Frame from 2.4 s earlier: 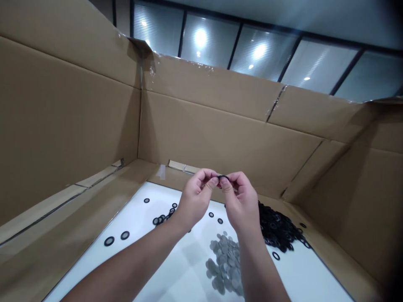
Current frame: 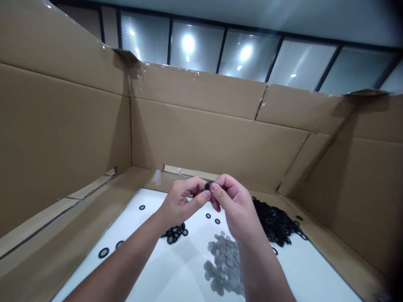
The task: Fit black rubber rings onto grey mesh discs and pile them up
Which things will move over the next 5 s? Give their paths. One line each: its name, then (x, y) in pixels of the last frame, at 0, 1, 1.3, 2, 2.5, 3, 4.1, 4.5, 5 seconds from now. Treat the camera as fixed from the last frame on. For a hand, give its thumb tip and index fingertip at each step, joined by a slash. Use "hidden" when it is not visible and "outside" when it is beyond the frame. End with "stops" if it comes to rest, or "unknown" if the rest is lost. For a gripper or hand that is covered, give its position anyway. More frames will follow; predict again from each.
black rubber ring with mesh disc: (209, 186) (207, 185) (209, 185) (209, 184) (209, 183) (212, 179) (208, 193) (211, 197) (207, 193)
left hand: (210, 192)/(205, 199) (205, 190)/(202, 196) (206, 188)/(202, 186) (207, 187)/(204, 186) (207, 188)/(205, 187) (208, 181)/(208, 185) (205, 195)/(192, 211) (204, 195)/(202, 204) (202, 193)/(197, 202)
right hand: (212, 182)/(216, 193) (211, 184)/(214, 192) (213, 182)/(214, 193) (211, 180)/(212, 187) (211, 180)/(212, 188) (214, 178)/(212, 182) (209, 189)/(214, 202) (210, 193)/(216, 203) (206, 190)/(210, 199)

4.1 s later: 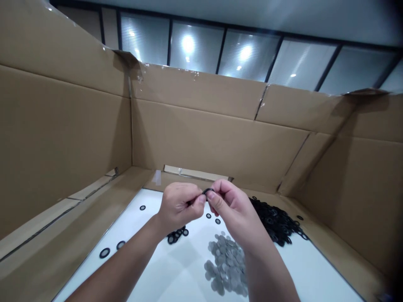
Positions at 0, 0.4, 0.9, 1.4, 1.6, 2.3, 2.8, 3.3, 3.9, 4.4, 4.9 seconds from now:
black rubber ring with mesh disc: (208, 193) (210, 197) (206, 193) (210, 191) (213, 185) (207, 184) (208, 191) (206, 188) (209, 186) (208, 184) (204, 195)
left hand: (205, 195)/(192, 211) (204, 195)/(202, 205) (201, 193)/(196, 202) (205, 192)/(201, 198) (207, 189)/(207, 194) (204, 188)/(203, 195) (202, 191)/(198, 198) (202, 187)/(199, 193) (205, 185)/(202, 192) (203, 183)/(202, 188) (203, 193)/(196, 201)
right hand: (208, 189)/(213, 202) (210, 193)/(216, 203) (206, 190)/(210, 199) (210, 189)/(211, 195) (213, 183)/(213, 189) (208, 185)/(208, 187) (207, 189)/(215, 196) (208, 188)/(212, 195) (215, 181)/(216, 200) (213, 180)/(214, 196) (209, 185)/(216, 204)

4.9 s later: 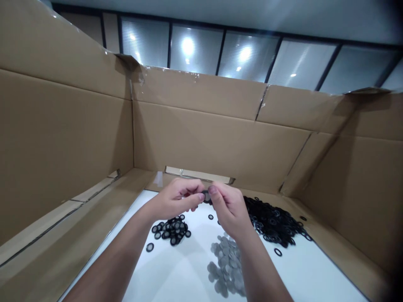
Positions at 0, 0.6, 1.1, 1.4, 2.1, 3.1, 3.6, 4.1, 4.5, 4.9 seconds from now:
black rubber ring with mesh disc: (207, 196) (212, 188) (213, 188) (211, 185) (201, 185) (204, 186) (205, 186) (194, 192) (182, 218) hidden
left hand: (205, 194)/(199, 202) (209, 185)/(202, 201) (211, 187)/(205, 201) (206, 182)/(200, 198) (206, 186)/(202, 188) (209, 186)/(202, 190) (209, 186)/(203, 191) (197, 194)/(193, 197) (179, 219)/(179, 218) (190, 213)/(187, 213)
right hand: (212, 186)/(219, 204) (218, 183)/(217, 201) (218, 184)/(220, 203) (217, 180)/(216, 198) (205, 192)/(201, 182) (204, 190)/(202, 183) (204, 190)/(207, 182) (215, 189)/(219, 175) (257, 221)/(256, 219) (252, 226)/(251, 224)

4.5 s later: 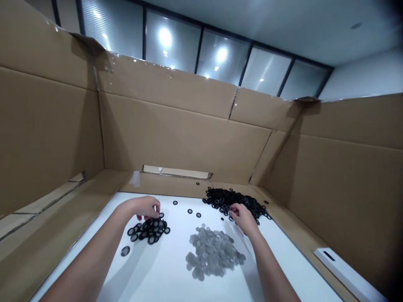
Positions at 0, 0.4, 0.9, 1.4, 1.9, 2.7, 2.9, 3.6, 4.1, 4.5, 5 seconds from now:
black rubber ring: hidden (229, 215) (200, 219) (185, 184) (183, 185) (183, 180) (184, 177) (186, 177) (189, 178) (189, 183) (181, 180)
grey mesh disc: hidden hidden hidden hidden (208, 234) (201, 189) (190, 177) (189, 178) (189, 180) (189, 184) (181, 180)
left hand: (158, 217)/(158, 216) (168, 210)/(166, 210) (201, 214)/(200, 221) (186, 187)/(184, 193) (183, 188)/(181, 194) (183, 179)/(184, 184) (180, 173)/(183, 178) (183, 176)/(186, 179) (185, 179)/(188, 182) (190, 186)/(189, 187) (182, 181)/(181, 183)
right hand: (231, 210)/(230, 208) (227, 214)/(226, 212) (203, 223)/(200, 217) (208, 245)/(203, 243) (210, 237)/(209, 237) (202, 192)/(203, 187) (191, 176)/(194, 167) (190, 179)/(193, 179) (188, 177)/(190, 180) (187, 178)/(194, 185) (185, 175)/(186, 188)

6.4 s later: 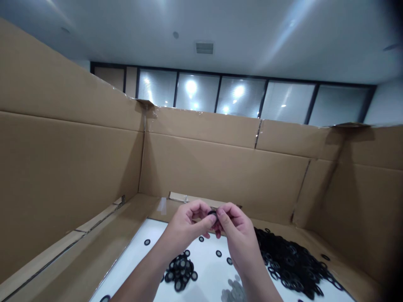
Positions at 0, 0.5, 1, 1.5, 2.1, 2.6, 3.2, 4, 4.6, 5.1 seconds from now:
black rubber ring: (213, 216) (214, 213) (211, 211) (212, 209) (210, 210) (209, 213) (205, 216) (214, 212) (213, 215) (211, 218)
grey mesh disc: (213, 216) (214, 213) (211, 212) (212, 209) (210, 210) (209, 214) (205, 217) (214, 213) (213, 215) (211, 218)
left hand: (219, 215)/(213, 219) (217, 215)/(215, 215) (213, 208)/(211, 215) (212, 207)/(212, 214) (212, 207)/(209, 215) (216, 211)/(207, 217) (212, 217)/(206, 219) (217, 210)/(215, 216) (216, 214)/(215, 219) (214, 218)/(210, 222)
right hand: (219, 209)/(217, 218) (219, 207)/(217, 219) (218, 208)/(215, 220) (217, 208)/(214, 218) (213, 212)/(211, 220) (214, 210)/(212, 222) (210, 211)/(210, 224) (222, 209)/(218, 218) (219, 211)/(217, 229) (216, 215)/(215, 230)

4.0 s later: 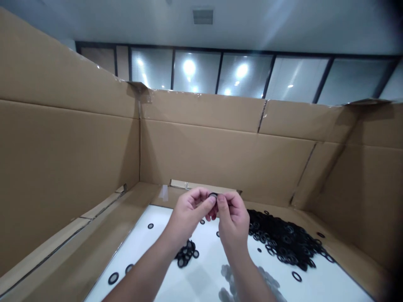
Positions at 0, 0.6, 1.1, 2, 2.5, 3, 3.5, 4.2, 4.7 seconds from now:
black rubber ring: (213, 198) (213, 201) (210, 204) (211, 205) (207, 211) (214, 200) (210, 208) (216, 207) (209, 213)
grey mesh disc: (213, 199) (213, 201) (210, 204) (211, 206) (207, 212) (214, 201) (210, 208) (216, 207) (209, 214)
left hand: (216, 196)/(215, 202) (215, 200)/(214, 205) (213, 204)/(210, 208) (217, 206)/(214, 210) (212, 212)/(206, 215) (219, 200)/(218, 205) (214, 208)/(208, 213) (221, 206)/(218, 210) (216, 214)/(204, 217)
right hand: (221, 194)/(218, 203) (219, 197)/(216, 215) (216, 201)/(215, 215) (217, 198)/(216, 215) (212, 204)/(213, 219) (222, 200)/(216, 215) (216, 204)/(217, 221) (224, 201)/(218, 216) (215, 205)/(220, 224)

